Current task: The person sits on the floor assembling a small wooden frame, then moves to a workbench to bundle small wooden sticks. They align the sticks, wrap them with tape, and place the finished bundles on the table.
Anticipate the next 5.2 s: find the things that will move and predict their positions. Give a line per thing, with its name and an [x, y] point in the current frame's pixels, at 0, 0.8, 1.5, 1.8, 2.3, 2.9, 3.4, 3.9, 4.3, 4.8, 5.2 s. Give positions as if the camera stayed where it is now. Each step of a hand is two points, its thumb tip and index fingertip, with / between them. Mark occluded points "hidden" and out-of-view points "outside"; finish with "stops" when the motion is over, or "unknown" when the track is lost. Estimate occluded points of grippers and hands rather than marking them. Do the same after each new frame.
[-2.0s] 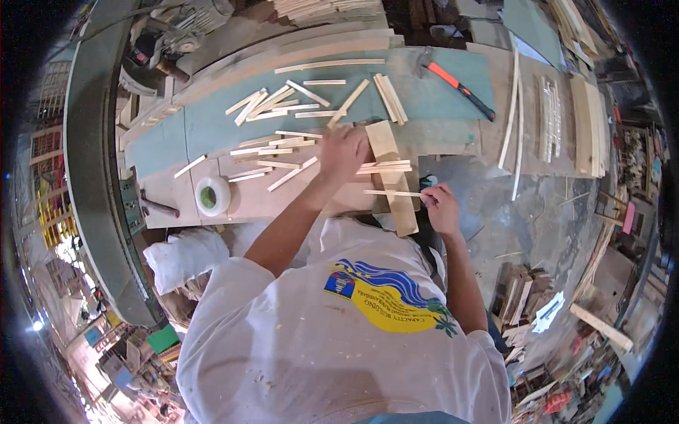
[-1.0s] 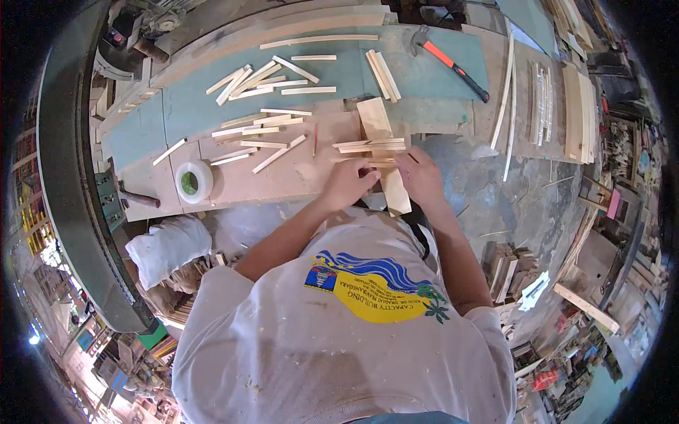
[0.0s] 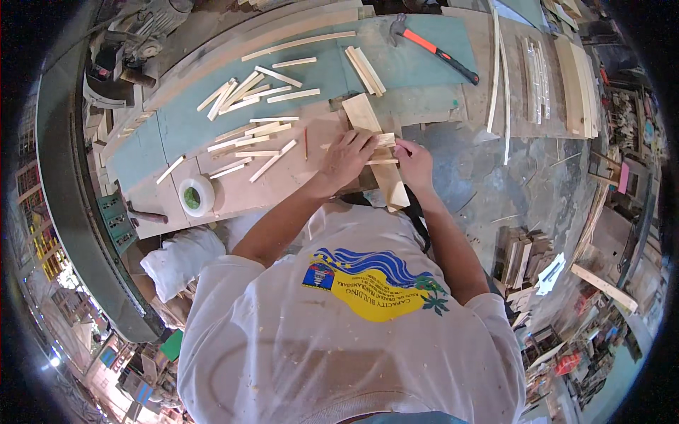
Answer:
short wooden stick: [378, 162] [407, 137] hidden hidden hidden hidden hidden hidden hidden hidden hidden
pair of short wooden sticks: hidden hidden hidden hidden hidden hidden [245, 91] [260, 94] [252, 118] [292, 136] [296, 145]
left hand: [367, 155]/[375, 139] [369, 158]/[376, 148] [378, 158]/[380, 152] [382, 157]/[383, 150] [377, 150]/[378, 145] [280, 160]/[279, 158] [231, 116]/[229, 109] [250, 109]/[247, 107] [256, 128]/[266, 124] [302, 151]/[311, 154] [303, 158]/[307, 159]
right hand: [399, 147]/[399, 140] [436, 156]/[434, 153] [396, 144]/[395, 140] [396, 157]/[394, 143] [390, 159]/[395, 147] [391, 161]/[399, 146] [388, 162]/[395, 141] [376, 179]/[374, 166] [320, 165]/[322, 152] [311, 161]/[316, 158] [315, 168]/[320, 164]

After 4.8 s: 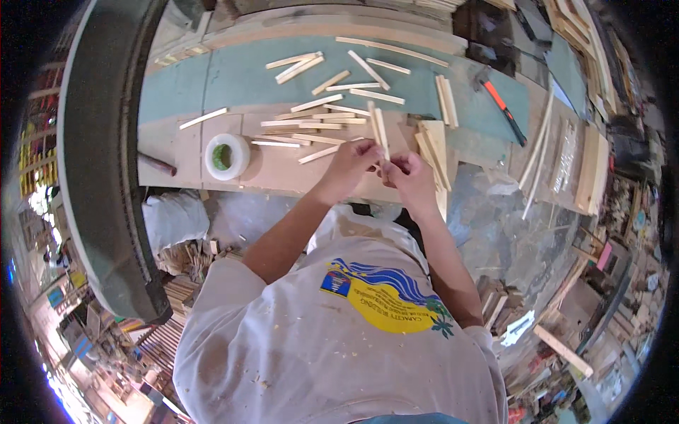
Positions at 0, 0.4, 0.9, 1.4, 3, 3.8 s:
short wooden stick: [301, 70] [301, 70] [305, 66] [309, 84] [371, 131] hidden
short wooden stick: [296, 67] [296, 67] [297, 65] [306, 78] [311, 84] [311, 84]
left hand: [380, 151]/[385, 157] [372, 157]/[372, 160] [292, 82]/[291, 78] [293, 101]/[289, 95] [379, 150]/[379, 151] [420, 159]/[433, 156]
right hand: [385, 163]/[387, 162] [378, 171]/[382, 170] [377, 181]/[379, 169] [390, 183]/[392, 171] [383, 174]/[388, 165] [436, 185]/[441, 182]

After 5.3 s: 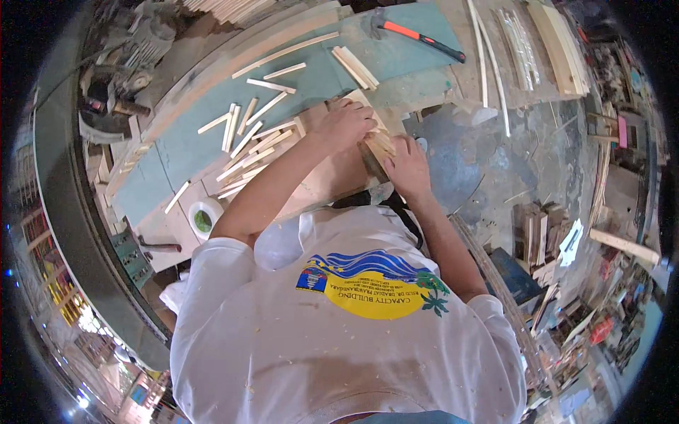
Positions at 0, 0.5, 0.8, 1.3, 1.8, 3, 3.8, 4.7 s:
bundle of short wooden sticks: [377, 138] [372, 130] [375, 128] [363, 132] [346, 123] [379, 137] [381, 127] [374, 132]
short wooden stick: [233, 127] [233, 127] [236, 123] [242, 122] [300, 121] hidden hidden hidden
left hand: [366, 138]/[369, 130] [323, 112]/[322, 102] [235, 130]/[232, 129] [249, 131]/[255, 133] [308, 132]/[314, 134] [365, 143]/[377, 128] [363, 115]/[371, 93] [364, 139]/[371, 119]
right hand: [389, 158]/[396, 144] [393, 150]/[394, 139] [393, 151]/[396, 137] [374, 146]/[376, 132] [348, 147]/[348, 137] [392, 161]/[397, 160] [373, 136]/[378, 118] [371, 143]/[371, 122]

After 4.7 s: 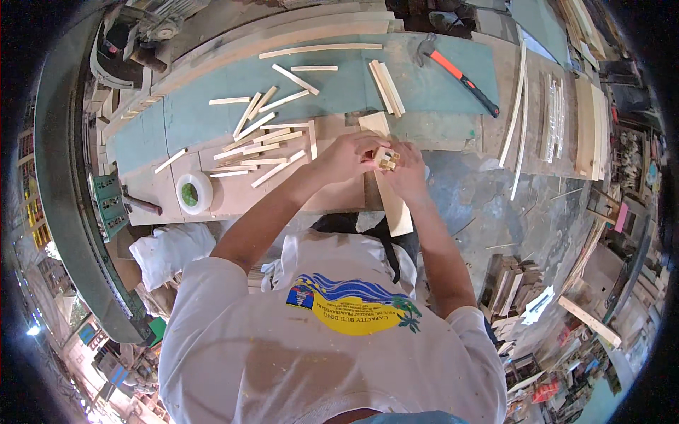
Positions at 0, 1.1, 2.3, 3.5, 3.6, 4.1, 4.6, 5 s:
roll of clear tape: [193, 193] [193, 193] [193, 193] [193, 193] [193, 193] [193, 193] [196, 189] [248, 179]
bundle of short wooden sticks: [385, 159] [353, 128] [366, 158] [389, 170] [387, 171] [392, 167] stops
left hand: [373, 163]/[386, 146] [364, 142]/[364, 141] [366, 192]/[366, 185] [381, 179]/[387, 169] [383, 179]/[390, 166] [251, 175]/[233, 169] [214, 203]/[208, 199] [263, 219]/[252, 189]
right hand: [378, 166]/[385, 146] [372, 173]/[382, 159] [390, 189]/[399, 181] [403, 183]/[404, 169] [404, 183]/[406, 166] [410, 182]/[419, 149] [306, 212]/[304, 180] [251, 223]/[254, 182]

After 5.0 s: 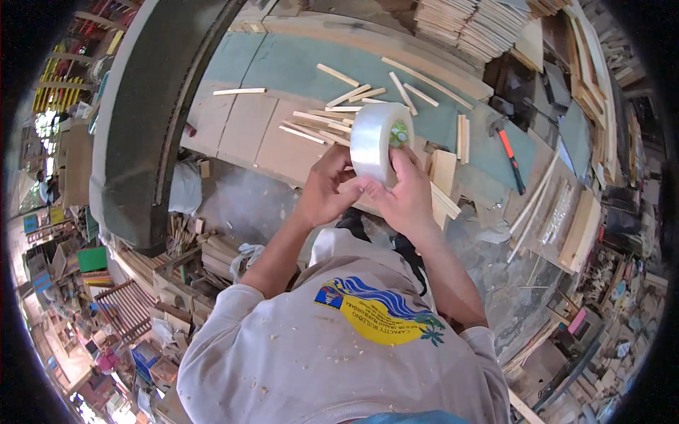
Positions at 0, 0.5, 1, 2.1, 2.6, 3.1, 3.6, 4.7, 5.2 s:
roll of clear tape: [382, 143] [436, 158] [428, 194] [458, 264] [459, 261] [468, 266] [463, 255] stops
bundle of short wooden sticks: [441, 199] [441, 199] [441, 199] [432, 200] [445, 206] [455, 200] [420, 149] [466, 216] [471, 219]
left hand: [363, 183]/[363, 154] [404, 171]/[410, 148] [412, 175]/[415, 170] [425, 205]/[439, 195] [438, 212]/[448, 200] [445, 201]/[454, 191] [426, 170]/[426, 171] [460, 226]/[462, 211] [458, 230]/[489, 202]
right hand: [361, 179]/[379, 149] [400, 188]/[426, 159] [410, 205]/[437, 170] [461, 259]/[455, 257] [462, 255]/[454, 252] [473, 258]/[467, 254] [468, 249]/[461, 246] [476, 242]/[469, 239] [476, 237]/[466, 237]

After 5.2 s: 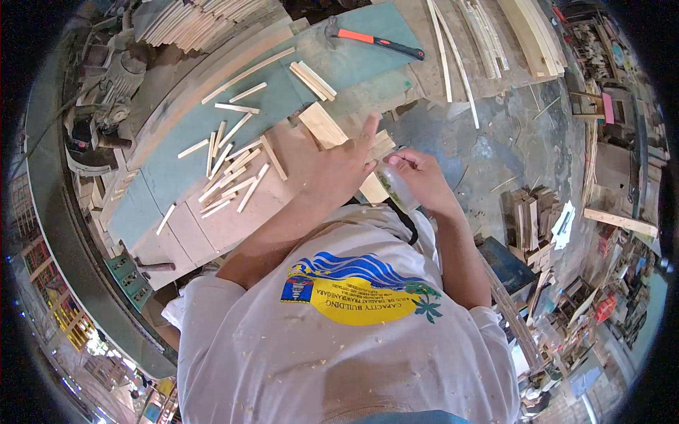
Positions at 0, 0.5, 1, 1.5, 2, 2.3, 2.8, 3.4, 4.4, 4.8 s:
roll of clear tape: [398, 187] [399, 191] [408, 195] [414, 188] [383, 192] [385, 169] [375, 197] [374, 181] [369, 171] [375, 197]
bundle of short wooden sticks: [371, 147] [376, 153] [385, 152] [399, 156] [392, 158] [375, 162] [369, 169] [370, 179] [339, 149] [330, 132]
left hand: [371, 167]/[370, 117] [377, 170]/[384, 139] [384, 170]/[393, 135] [395, 174]/[411, 138] [382, 176]/[384, 160] [364, 177]/[355, 149] [354, 183]/[345, 165] [360, 189]/[348, 169] [332, 161]/[321, 150] [333, 149]/[310, 140]
right hand: [391, 159]/[387, 164] [394, 165]/[390, 168] [398, 174]/[400, 163] [407, 169]/[421, 146] [399, 180]/[402, 149] [390, 178]/[393, 148] [367, 181]/[377, 165] [378, 150]/[369, 143] [363, 136]/[353, 126] [361, 177]/[354, 169]

